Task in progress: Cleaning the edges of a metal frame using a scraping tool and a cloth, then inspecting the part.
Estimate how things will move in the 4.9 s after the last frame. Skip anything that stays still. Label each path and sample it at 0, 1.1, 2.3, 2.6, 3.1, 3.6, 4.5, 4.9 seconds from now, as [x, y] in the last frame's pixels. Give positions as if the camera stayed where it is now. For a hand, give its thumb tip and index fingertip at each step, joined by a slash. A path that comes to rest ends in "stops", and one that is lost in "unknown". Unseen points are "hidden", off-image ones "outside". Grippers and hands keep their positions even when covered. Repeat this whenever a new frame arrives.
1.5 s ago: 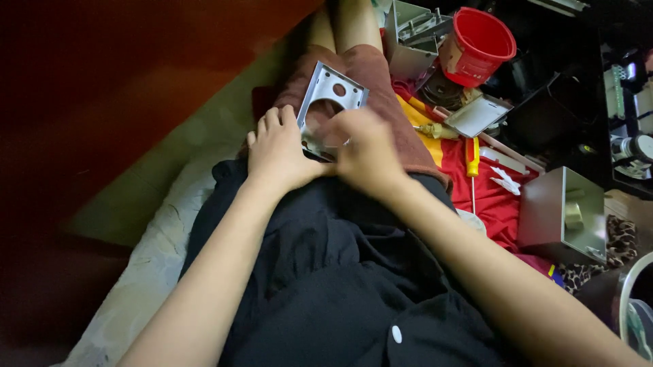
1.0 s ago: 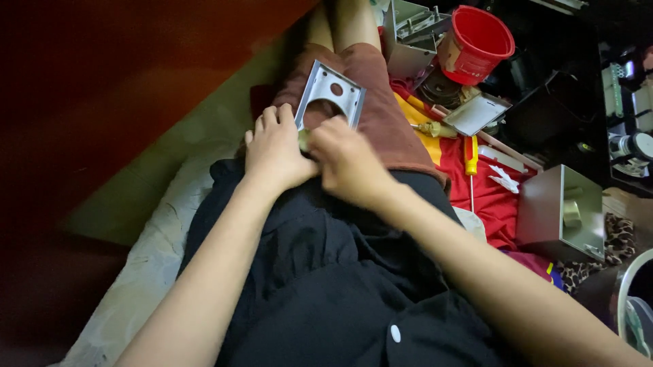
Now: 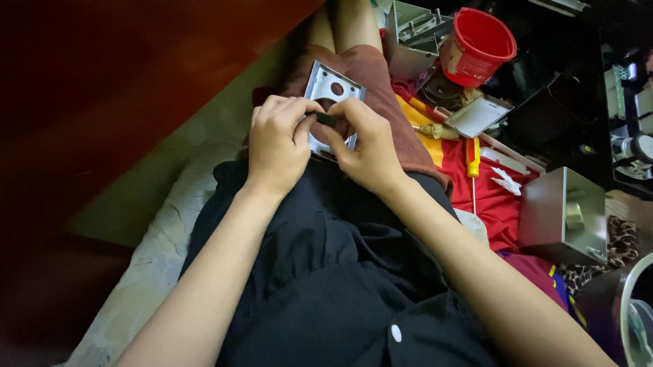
small flat olive scraping piece: [325, 119] [330, 110] [317, 127] [329, 116] [317, 122] [323, 119] [321, 133] [318, 131]
left hand: [315, 116]/[322, 118] [312, 124]/[314, 111] [307, 125]/[312, 116] [307, 124]/[313, 117] [307, 123]/[312, 117] [304, 124]/[310, 116] [301, 115]/[294, 115] [301, 114]/[291, 125]
right hand: [320, 129]/[325, 119] [342, 107]/[345, 117] [318, 126]/[330, 135] [335, 116]/[342, 128] [322, 121]/[334, 132] [328, 117]/[335, 128] [325, 129]/[336, 138] [326, 131]/[334, 137]

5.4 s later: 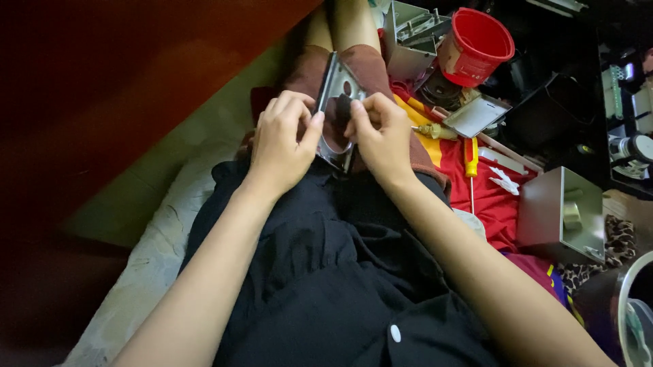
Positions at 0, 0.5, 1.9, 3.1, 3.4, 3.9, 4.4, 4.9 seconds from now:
small flat olive scraping piece: [344, 106] [342, 111] hidden [345, 136] [348, 136] [346, 138] [347, 133] [343, 115]
right hand: [357, 106]/[351, 117] [348, 113]/[343, 124] [347, 124]/[350, 124] [357, 134]/[354, 126] [357, 134]/[354, 125] [357, 137]/[353, 130] [360, 132]/[360, 120] [352, 110]/[355, 103]

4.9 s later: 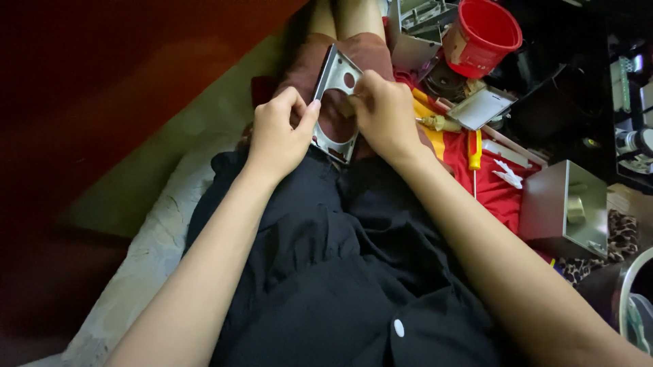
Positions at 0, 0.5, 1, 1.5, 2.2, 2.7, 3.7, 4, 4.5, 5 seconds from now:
small flat olive scraping piece: [346, 107] [339, 108] [340, 93] [343, 97] [344, 94] [334, 102] [338, 92] [347, 92] [346, 92] [338, 96]
right hand: [355, 102]/[358, 95] [341, 110]/[350, 107] [348, 94]/[356, 93] [352, 95]/[359, 94] [354, 95]/[361, 94] [341, 105]/[348, 101] [347, 92]/[354, 91] [358, 91]/[364, 91] [358, 92]/[363, 90] [346, 96]/[354, 95]

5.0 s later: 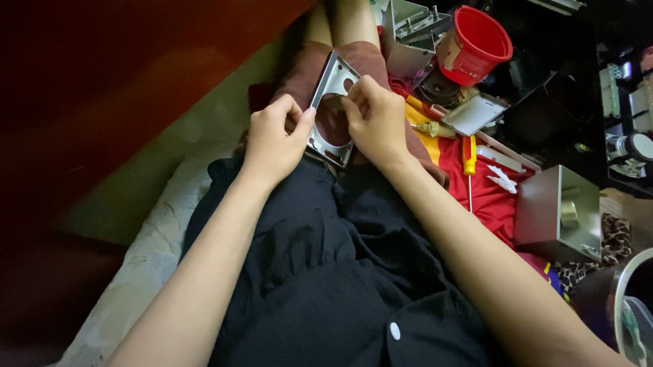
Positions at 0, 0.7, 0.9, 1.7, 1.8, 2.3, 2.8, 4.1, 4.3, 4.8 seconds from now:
small flat olive scraping piece: [336, 103] [338, 104] [346, 97] [346, 97] [339, 104] [338, 104] [347, 97] [337, 103] [345, 97] [345, 98]
right hand: [344, 103]/[351, 102] [344, 104]/[352, 103] [358, 96]/[364, 96] [356, 97]/[362, 97] [348, 103]/[353, 102] [346, 104]/[353, 102] [357, 95]/[362, 97] [347, 105]/[352, 102] [357, 98]/[362, 97] [355, 98]/[360, 97]

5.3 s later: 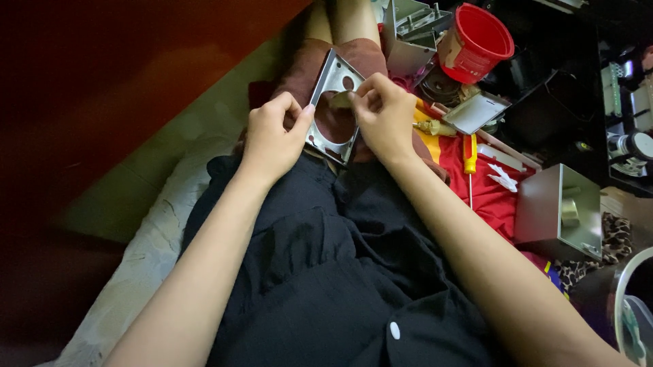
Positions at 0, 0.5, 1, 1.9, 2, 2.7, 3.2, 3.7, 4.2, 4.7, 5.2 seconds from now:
small flat olive scraping piece: [340, 100] [338, 102] [340, 98] [336, 96] [335, 91] [339, 83] [333, 88] [338, 94] [326, 110] [342, 90] [332, 88]
left hand: [313, 109]/[303, 125] [313, 108]/[304, 124] [312, 109]/[303, 126] [313, 109]/[304, 125] [314, 109]/[303, 125] [310, 111]/[302, 127] [313, 109]/[304, 126] [306, 102]/[300, 124] [301, 100]/[297, 121] [311, 110]/[305, 126] [313, 106]/[305, 127]
right hand: [354, 99]/[358, 97] [351, 104]/[355, 102] [353, 99]/[358, 98] [346, 97]/[349, 97] [348, 92]/[352, 92] [352, 90]/[358, 90] [344, 93]/[346, 94] [344, 98]/[344, 98] [338, 112]/[341, 110] [355, 90]/[358, 86] [345, 98]/[348, 95]

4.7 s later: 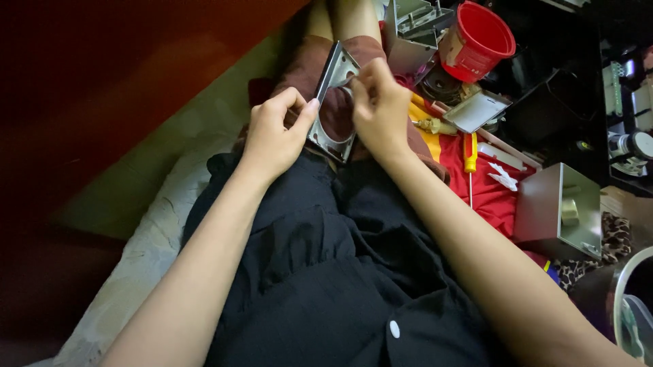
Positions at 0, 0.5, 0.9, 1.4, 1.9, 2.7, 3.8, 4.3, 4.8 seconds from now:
small flat olive scraping piece: [345, 87] [335, 85] [331, 92] [323, 103] [319, 116] [337, 89] [360, 127] [344, 134] [349, 130]
left hand: [314, 107]/[307, 122] [315, 102]/[306, 123] [314, 103]/[305, 124] [311, 98]/[306, 121] [312, 99]/[306, 119] [307, 90]/[314, 111] [322, 108]/[320, 124] stops
right hand: [358, 86]/[361, 82] [347, 94]/[351, 91] [340, 104]/[343, 103] [329, 118]/[330, 118] [324, 125]/[324, 125] [345, 105]/[350, 97] [372, 139]/[373, 130] [358, 140]/[356, 134] [362, 139]/[360, 130]

